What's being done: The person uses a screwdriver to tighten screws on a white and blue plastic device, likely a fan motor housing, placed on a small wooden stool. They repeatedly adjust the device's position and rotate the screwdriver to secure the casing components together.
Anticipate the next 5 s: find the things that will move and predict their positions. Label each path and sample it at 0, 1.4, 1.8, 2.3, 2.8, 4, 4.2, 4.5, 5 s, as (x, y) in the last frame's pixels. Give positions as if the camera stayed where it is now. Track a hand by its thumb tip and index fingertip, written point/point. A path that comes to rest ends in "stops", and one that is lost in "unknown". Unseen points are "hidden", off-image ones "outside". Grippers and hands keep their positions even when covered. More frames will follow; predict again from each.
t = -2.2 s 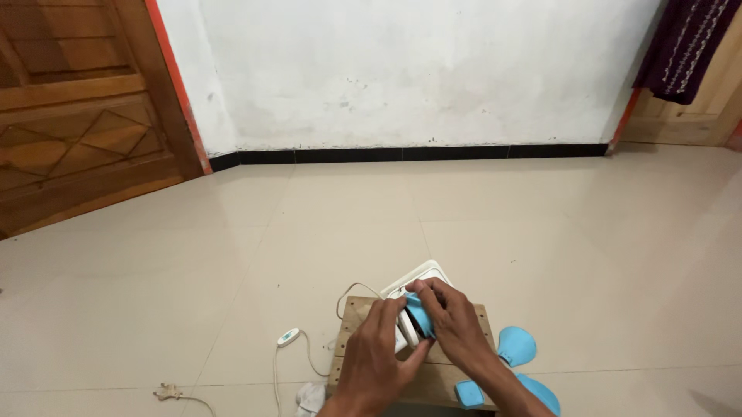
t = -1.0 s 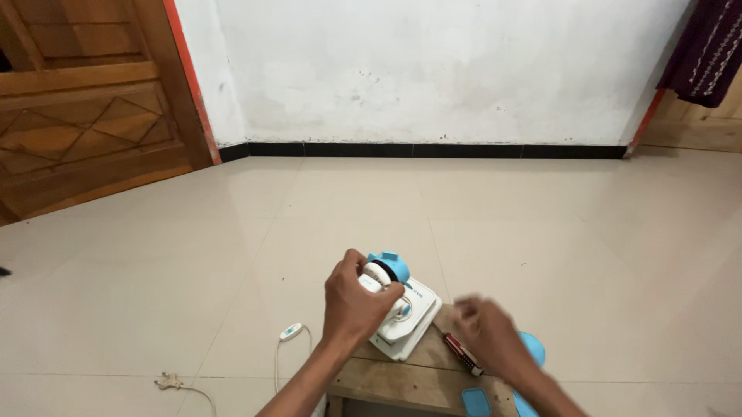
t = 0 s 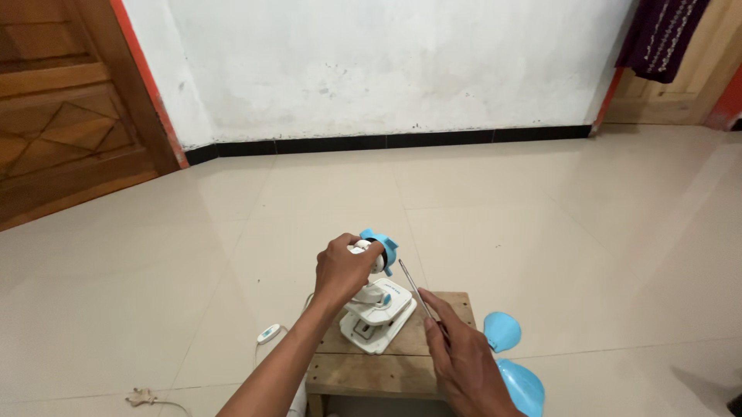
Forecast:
white and blue clip fan body: (374, 292) (379, 295) (386, 308) (376, 306) (381, 306) (396, 310) stops
red-handled screwdriver: (427, 308) (416, 256) (416, 258) (429, 280) (438, 301) (457, 310) (452, 308) (450, 302) (440, 300)
left hand: (381, 246)/(368, 249) (369, 288)/(358, 241) (380, 274)/(371, 267) (368, 257)/(371, 270) (371, 262)/(367, 271) (370, 261)/(378, 277) (363, 260)/(381, 280) stops
right hand: (425, 320)/(423, 286) (396, 272)/(394, 251) (398, 267)/(393, 246) (427, 290)/(418, 266) (437, 310)/(419, 287) (453, 320)/(430, 298) (451, 317)/(425, 304) (453, 311)/(423, 296) (449, 313)/(418, 296)

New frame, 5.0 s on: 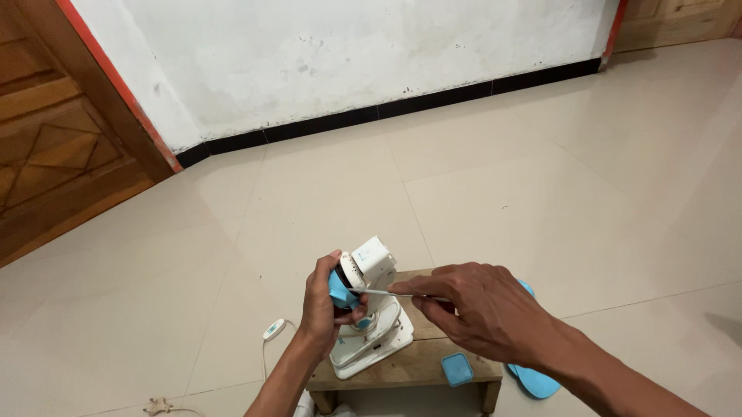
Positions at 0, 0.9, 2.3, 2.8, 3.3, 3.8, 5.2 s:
white and blue clip fan body: (371, 306) (368, 302) (374, 298) (370, 291) (372, 292) (377, 295) (370, 287)
red-handled screwdriver: (410, 295) (373, 291) (414, 271) (386, 290) (396, 288) (423, 286) (389, 292)
left hand: (334, 251)/(359, 276) (336, 250)/(354, 271) (338, 246)/(359, 268) (338, 244)/(349, 263) (364, 267)/(346, 255) (371, 287)/(342, 246) (377, 298)/(348, 259)
right hand: (428, 304)/(394, 288) (408, 295)/(391, 287) (417, 276)/(407, 278) (415, 321)/(403, 287) (442, 312)/(423, 287) (446, 297)/(435, 291) (417, 318)/(425, 302)

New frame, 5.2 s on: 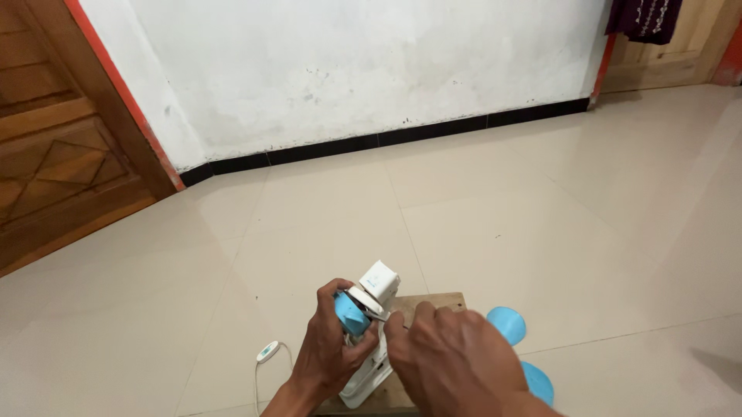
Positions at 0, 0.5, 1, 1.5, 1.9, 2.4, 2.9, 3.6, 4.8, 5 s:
red-handled screwdriver: (387, 321) (412, 317) (424, 317) (409, 323) (403, 313) (397, 316) (406, 316) (397, 313) (412, 319) (414, 307)
left hand: (375, 326)/(348, 286) (375, 327)/(347, 288) (357, 293)/(372, 302) (343, 284)/(376, 303) (343, 285)/(380, 300) (342, 281)/(372, 299) (345, 282)/(380, 300) (344, 284)/(384, 300) (342, 279)/(374, 290) (346, 282)/(371, 294)
right hand: (414, 347)/(421, 331) (434, 325)/(429, 328) (438, 329)/(430, 316) (435, 336)/(417, 316) (426, 311)/(413, 310) (442, 325)/(411, 309) (428, 320)/(418, 312) (416, 311)/(403, 304) (430, 331)/(427, 326) (429, 315)/(423, 308)

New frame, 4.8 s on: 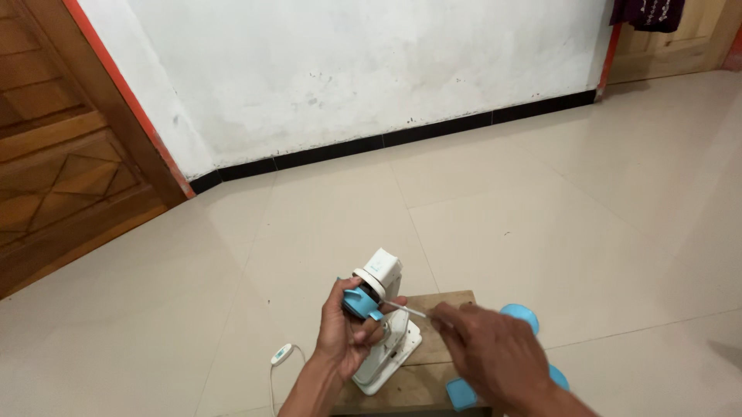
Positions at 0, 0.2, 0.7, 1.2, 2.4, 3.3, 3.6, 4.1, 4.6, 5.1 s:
white and blue clip fan body: (381, 313) (383, 315) (386, 320) (386, 320) (384, 317) (382, 317) (387, 321) (393, 324) (386, 318) (387, 319)
red-handled screwdriver: (422, 314) (424, 301) (421, 296) (412, 298) (430, 304) (420, 295) (420, 300) (414, 303) (390, 310) (406, 304)
left hand: (353, 276)/(384, 287) (357, 279)/(382, 291) (360, 280)/(391, 296) (360, 281)/(389, 298) (383, 300)/(362, 277) (391, 325)/(362, 278) (397, 332)/(371, 287) (400, 340)/(377, 293) (399, 331)/(376, 286) (396, 329)/(372, 288)
right hand: (440, 325)/(437, 320) (439, 309)/(433, 302) (431, 298)/(425, 298) (428, 294)/(433, 302) (441, 310)/(445, 316) (426, 296)/(438, 311) (430, 299)/(438, 312) (439, 291)/(443, 300) (426, 319)/(462, 327) (453, 314)/(437, 294)

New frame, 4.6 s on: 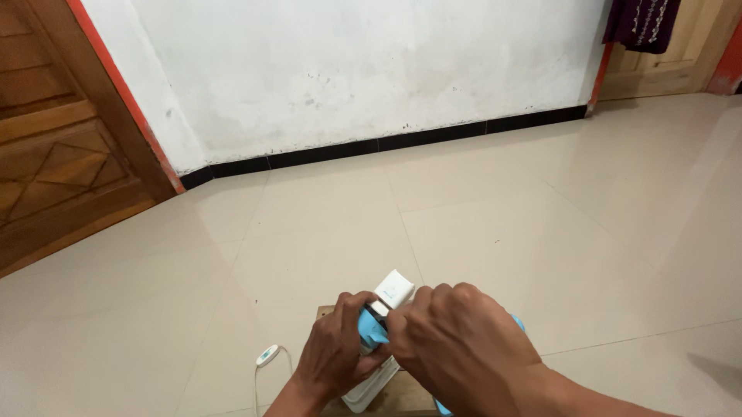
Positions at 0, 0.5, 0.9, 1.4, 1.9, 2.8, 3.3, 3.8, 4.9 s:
white and blue clip fan body: (379, 328) (380, 329) (382, 328) (384, 327) (387, 329) (349, 314) (360, 325) (396, 327) (385, 333)
red-handled screwdriver: (386, 321) (401, 315) (411, 310) (416, 302) (393, 314) (423, 332) hidden hidden hidden
left hand: (392, 341)/(370, 296) (389, 339)/(366, 297) (390, 337)/(370, 296) (391, 343)/(376, 297) (396, 341)/(376, 293) (352, 287)/(326, 277) (349, 282)/(339, 284) (383, 282)/(380, 285) (345, 277)/(366, 294)
right hand: (422, 330)/(458, 339) (448, 326)/(432, 305) (435, 308)/(444, 314) (421, 306)/(430, 315) (439, 317)/(453, 316) (431, 350)/(435, 337) (381, 306)/(404, 272) (401, 230)/(394, 256) (389, 228)/(383, 252)

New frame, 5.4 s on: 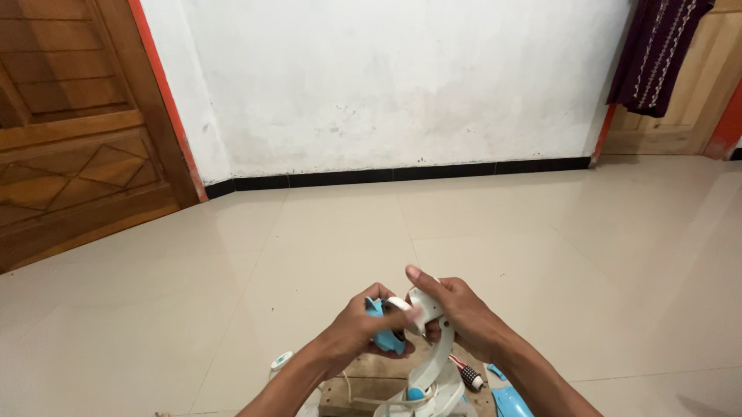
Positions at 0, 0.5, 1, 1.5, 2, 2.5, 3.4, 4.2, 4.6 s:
white and blue clip fan body: (429, 353) (411, 309) (409, 343) (424, 321) (423, 320) (411, 320) (392, 341) (403, 343) (407, 365)
left hand: (416, 311)/(401, 309) (397, 326)/(401, 277) (412, 331)/(398, 301) (415, 329)/(418, 309) (423, 337)/(432, 324) (406, 330)/(415, 310) (384, 325)/(385, 309) (390, 330)/(386, 330) (402, 371)/(393, 352)
right hand: (413, 273)/(419, 316) (394, 316)/(401, 276) (396, 327)/(405, 301) (406, 326)/(412, 306) (409, 316)/(418, 325) (388, 325)/(405, 299) (395, 307)/(385, 301) (390, 319)/(390, 303) (421, 353)/(403, 323)

